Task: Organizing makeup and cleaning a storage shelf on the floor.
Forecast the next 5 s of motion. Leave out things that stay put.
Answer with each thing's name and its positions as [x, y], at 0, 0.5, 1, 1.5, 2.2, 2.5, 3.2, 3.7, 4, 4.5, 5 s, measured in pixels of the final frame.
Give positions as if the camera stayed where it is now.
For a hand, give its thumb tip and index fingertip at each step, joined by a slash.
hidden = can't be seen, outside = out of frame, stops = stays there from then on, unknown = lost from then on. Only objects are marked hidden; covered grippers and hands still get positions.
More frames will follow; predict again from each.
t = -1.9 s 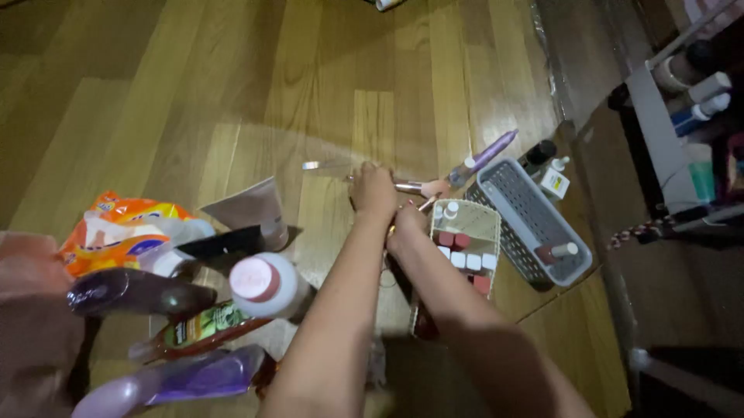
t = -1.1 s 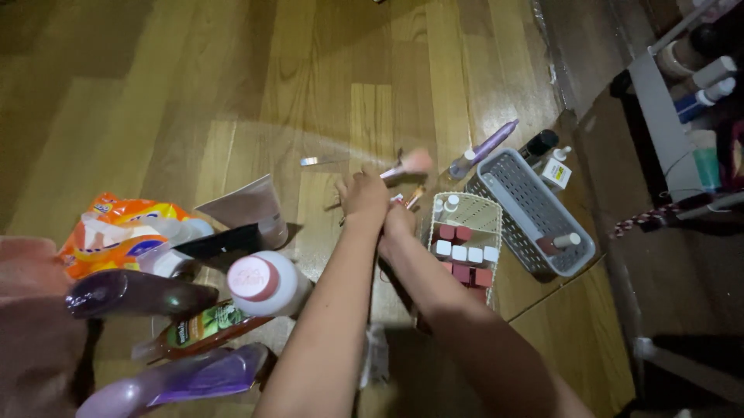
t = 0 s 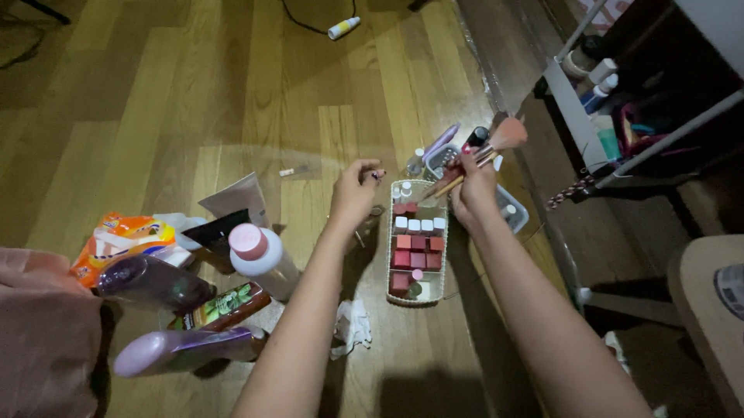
bunch of makeup brushes with pink powder brush: [479, 157] [448, 174] [441, 198] [380, 188] stops
small white tube: hidden [354, 205] [359, 222] [371, 187] [428, 181] [436, 185] [369, 240] [330, 258] [327, 266] hidden hidden
crumpled white wipe: [352, 326] [352, 326] [352, 326] [352, 326] [352, 326] [352, 326] [352, 326] [332, 348] [348, 271] [349, 259] [335, 255]
left hand: [374, 173]/[377, 164] [349, 213]/[347, 205] [346, 227]/[342, 220] [362, 195]/[358, 190] [419, 184]/[418, 177] [415, 188]/[410, 171] [353, 227]/[364, 233] [331, 277]/[329, 273] [341, 292]/[328, 264] [350, 283]/[319, 251] [350, 275]/[339, 249]
right hand: [464, 150]/[464, 152] [434, 185]/[440, 185] [423, 206]/[438, 188] [451, 191]/[458, 205] [454, 187]/[464, 176] [442, 191]/[435, 178] [375, 230]/[381, 203] [329, 344]/[348, 299] [348, 276]/[364, 268] [345, 264]/[341, 278] [347, 261]/[346, 249]

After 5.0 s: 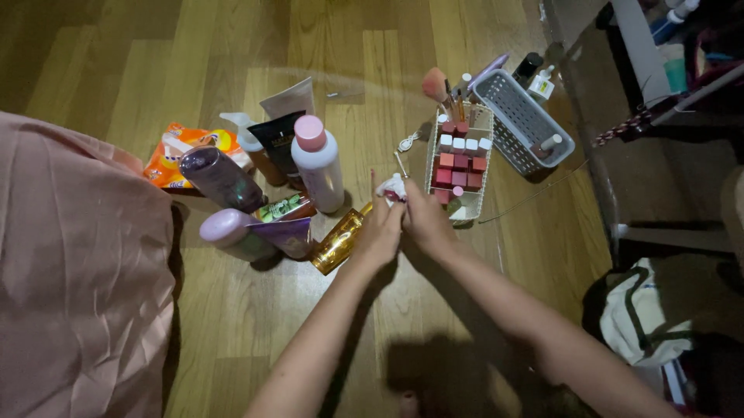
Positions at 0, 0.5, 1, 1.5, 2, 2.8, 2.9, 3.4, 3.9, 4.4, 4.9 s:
small white tube: hidden hidden [415, 244] hidden hidden hidden hidden [493, 140] [504, 151] stops
crumpled white wipe: [393, 188] [408, 181] [402, 207] [407, 216] [413, 187] [429, 199] [438, 186] hidden hidden hidden [501, 200]
cream organizer basket of lipsticks: [460, 163] [460, 163] [460, 163] [460, 163] [460, 163] [460, 163] [460, 163] [460, 163] [490, 183] [488, 186] [476, 190]
left hand: [403, 212]/[393, 188] [407, 185]/[374, 167] [384, 204]/[387, 207] [390, 193]/[405, 195] [398, 210]/[381, 194] [416, 212]/[406, 184] [423, 205]/[416, 174] [463, 172]/[465, 143] [466, 175]/[471, 151] [458, 179]/[462, 163] [443, 183]/[442, 174]
right hand: [400, 199]/[399, 189] [401, 187]/[399, 194] [388, 221]/[400, 204] [413, 200]/[397, 223] [433, 185]/[426, 183] [418, 185]/[424, 185] [437, 169]/[441, 161] [489, 145]/[491, 138] [551, 173]/[559, 167] [539, 182]/[555, 173] [496, 171]/[499, 184]

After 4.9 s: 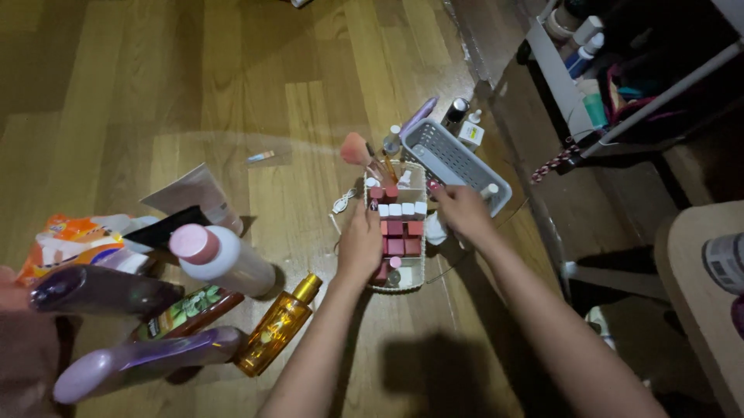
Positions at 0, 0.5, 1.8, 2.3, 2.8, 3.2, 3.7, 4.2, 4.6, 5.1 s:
crumpled white wipe: [436, 228] [453, 241] hidden [414, 210] [432, 214] [431, 215] [429, 216] [434, 222] [431, 221] [416, 203]
cream organizer basket of lipsticks: [398, 228] [411, 239] [388, 250] stops
white hair clip: [343, 202] [343, 202] [343, 202] [343, 202] [330, 208] [337, 218] [324, 228] [326, 227] [325, 221] [384, 151]
rubber band: [335, 252] [335, 252] hidden hidden hidden hidden [327, 213] [319, 222] [310, 234] [287, 259]
left hand: [372, 209]/[373, 198] [387, 219]/[384, 198] [315, 232]/[314, 227] [320, 225]/[311, 220] [324, 212]/[320, 204] [325, 216]/[323, 211] [322, 209]/[276, 174] [319, 221]/[307, 218] [327, 229]/[314, 224] [378, 164]/[370, 151]
right hand: [434, 189]/[439, 201] [444, 194]/[448, 205] [373, 181]/[378, 171] [401, 186]/[403, 178] [414, 194]/[418, 188] [417, 193]/[418, 189] [414, 195]/[417, 183] [418, 201]/[420, 193] [414, 201]/[418, 193] [398, 169]/[397, 153]

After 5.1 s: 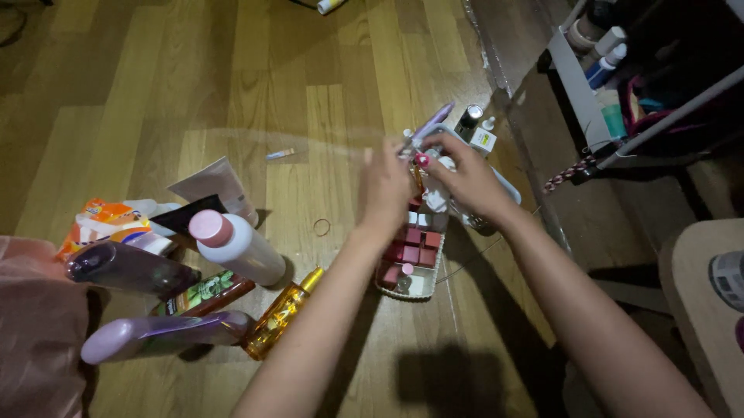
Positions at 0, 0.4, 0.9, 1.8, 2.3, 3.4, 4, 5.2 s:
bunch of makeup brushes with pink powder brush: [416, 181] [416, 181] [407, 179] [399, 162] stops
crumpled white wipe: [438, 195] [445, 188] [454, 199] [447, 212] hidden [457, 157] hidden hidden
white hair clip: [408, 144] [437, 149] [431, 183] hidden hidden hidden hidden hidden
purple cosmetic pen: [434, 121] [434, 121] [434, 121] [434, 121] [407, 164] [466, 101] [469, 157] [459, 207]
small clear bottle with white cap: [402, 144] [402, 144] [402, 144] [402, 144] [377, 169] [392, 167] [393, 187] [368, 179]
left hand: [402, 156]/[394, 143] [430, 172]/[423, 150] [408, 174]/[398, 150] [384, 183]/[378, 158] [389, 192]/[390, 172] [382, 197]/[374, 173] [378, 205]/[376, 189] [361, 193]/[345, 168]
right hand: [422, 161]/[422, 145] [439, 157]/[445, 139] [446, 176]/[447, 167] [435, 186]/[437, 179] [420, 154]/[420, 148] [448, 125]/[450, 109] [469, 187]/[458, 182] [451, 221]/[464, 199]

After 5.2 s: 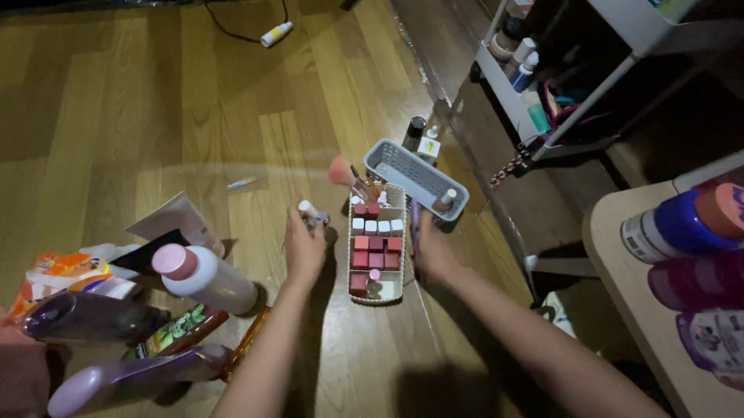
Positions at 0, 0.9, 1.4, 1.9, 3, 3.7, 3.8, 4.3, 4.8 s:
crumpled white wipe: hidden [399, 209] [409, 238] [414, 220] [402, 218] [399, 223] [402, 230] [397, 230] [388, 237]
purple cosmetic pen: [415, 226] [390, 300] stops
small clear bottle with white cap: [313, 214] [379, 224] [399, 244] [403, 246] hidden [390, 250] [387, 252] [387, 232] [384, 221]
left hand: [320, 221]/[301, 198] [385, 235]/[367, 192] [397, 245]/[376, 197] [398, 257]/[372, 192] [398, 242]/[349, 184] [392, 258]/[348, 198] [391, 259]/[348, 197] [392, 242]/[369, 208] [384, 229]/[394, 225]
right hand: [411, 240]/[421, 217] [386, 212]/[380, 197] [396, 210]/[378, 209] [406, 205]/[409, 215] [391, 231]/[391, 215] [399, 207]/[394, 221] [407, 205]/[393, 221] [421, 201]/[382, 207] [404, 227]/[395, 206]

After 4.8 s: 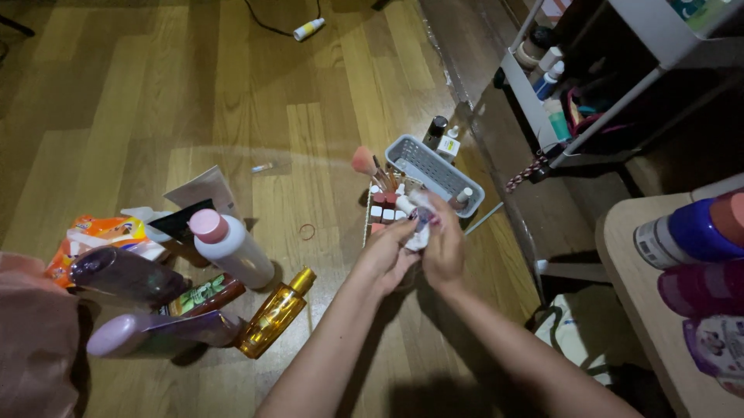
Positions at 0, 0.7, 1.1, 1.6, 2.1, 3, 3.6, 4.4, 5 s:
crumpled white wipe: [418, 225] [427, 223] [428, 248] hidden hidden hidden hidden [401, 270] [433, 247]
cream organizer basket of lipsticks: [388, 226] [388, 226] [388, 226] [388, 226] [388, 226] [392, 254] [402, 253] [357, 242] [353, 296]
small clear bottle with white cap: [414, 210] [426, 219] [412, 254] [399, 276] [397, 279] [449, 255] [449, 256] [442, 247] hidden
left hand: [411, 219]/[422, 216] [419, 235]/[417, 212] [413, 268]/[410, 243] [380, 253]/[382, 241] [370, 246]/[375, 238] [348, 243]/[351, 236] [373, 250]/[374, 236] [330, 249]/[331, 246] [383, 217]/[385, 210]
right hand: [436, 216]/[428, 196] [446, 200]/[434, 189] [415, 251]/[416, 232] [407, 281]/[398, 268] [403, 281]/[393, 266] [455, 257]/[462, 253] [446, 255]/[463, 255] [389, 271]/[395, 248] [436, 246]/[420, 227]

